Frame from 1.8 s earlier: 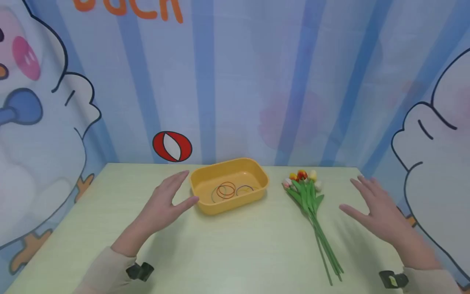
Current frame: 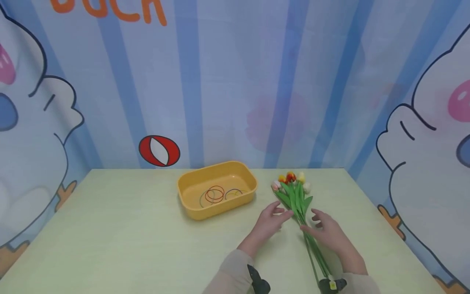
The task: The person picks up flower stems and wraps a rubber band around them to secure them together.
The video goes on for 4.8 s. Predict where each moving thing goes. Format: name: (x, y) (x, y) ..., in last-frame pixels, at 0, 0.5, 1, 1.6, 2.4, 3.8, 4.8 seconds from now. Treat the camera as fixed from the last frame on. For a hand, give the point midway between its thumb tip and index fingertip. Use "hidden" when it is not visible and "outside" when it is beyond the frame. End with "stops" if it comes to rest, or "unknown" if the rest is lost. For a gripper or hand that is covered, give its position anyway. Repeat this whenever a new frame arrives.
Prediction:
bunch of artificial tulips: (300, 214) (300, 214) (299, 215) (300, 217) (300, 217) (270, 193) (242, 194)
left hand: (281, 201) (288, 207) (292, 210) (294, 212) (295, 214) (275, 200) (250, 202)
right hand: (299, 212) (301, 219) (300, 224) (296, 226) (298, 225) (273, 208) (246, 214)

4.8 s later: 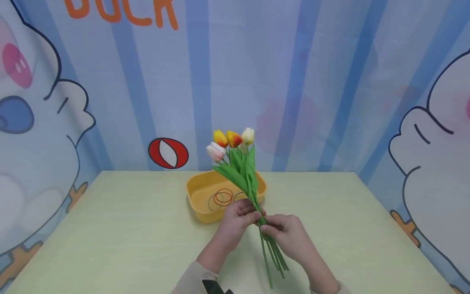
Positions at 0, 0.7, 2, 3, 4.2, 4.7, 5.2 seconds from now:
bunch of artificial tulips: (253, 198) (252, 199) (267, 215) (276, 212) (282, 209) (292, 204) (307, 200)
left hand: (260, 206) (256, 210) (263, 223) (264, 226) (262, 222) (257, 204) (235, 181)
right hand: (256, 218) (263, 209) (256, 215) (264, 212) (266, 207) (276, 201) (289, 195)

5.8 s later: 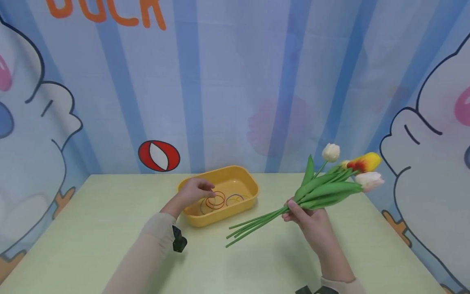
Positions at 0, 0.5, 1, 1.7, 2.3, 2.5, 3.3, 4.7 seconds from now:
bunch of artificial tulips: (300, 203) (300, 204) (301, 204) (301, 204) (303, 201) (304, 201) (313, 198) (309, 203)
green rubber band: (209, 205) (209, 205) (211, 205) (212, 205) (212, 204) (211, 202) (213, 198) (228, 240)
left hand: (216, 187) (217, 194) (218, 200) (218, 200) (215, 196) (215, 191) (220, 186) (231, 219)
right hand: (283, 197) (283, 197) (286, 197) (287, 197) (288, 196) (288, 196) (295, 193) (292, 198)

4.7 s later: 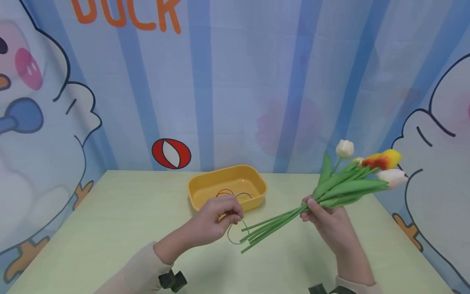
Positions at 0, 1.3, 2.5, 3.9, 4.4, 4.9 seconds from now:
bunch of artificial tulips: (316, 202) (281, 213) (271, 222) (308, 200) (305, 200) (300, 201)
green rubber band: (238, 232) (253, 222) (249, 218) (280, 223) (282, 223) (276, 216)
left hand: (240, 215) (258, 203) (243, 192) (272, 239) (275, 235) (268, 224)
right hand: (300, 196) (269, 211) (258, 220) (290, 192) (288, 194) (282, 195)

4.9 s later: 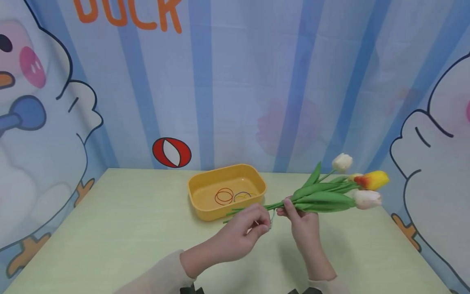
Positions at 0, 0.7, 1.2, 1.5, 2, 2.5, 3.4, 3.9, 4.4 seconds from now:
bunch of artificial tulips: (298, 201) (285, 207) (283, 219) (294, 217) (303, 209) (312, 196) (313, 195) (296, 200) (290, 210)
green rubber band: (273, 216) (257, 218) (257, 232) (262, 230) (278, 225) (284, 213) (293, 218) (285, 223) (278, 232)
left hand: (266, 223) (247, 209) (237, 211) (234, 210) (249, 218) (272, 231) (293, 243) (277, 228) (257, 222)
right hand: (280, 195) (270, 203) (271, 220) (283, 217) (292, 205) (301, 190) (297, 187) (284, 195) (276, 206)

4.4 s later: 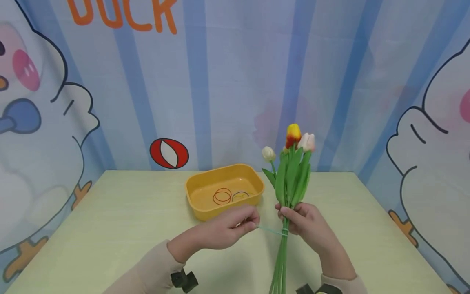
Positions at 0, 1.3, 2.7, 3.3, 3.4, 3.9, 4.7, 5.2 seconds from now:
bunch of artificial tulips: (287, 209) (300, 198) (292, 205) (288, 212) stops
green rubber band: (275, 231) (281, 217) (282, 236) (284, 243) (284, 243) (282, 244) stops
left hand: (254, 221) (277, 230) (262, 244) (264, 269) (264, 270) (265, 272) (264, 275) (259, 261)
right hand: (274, 205) (290, 190) (280, 199) (277, 200) stops

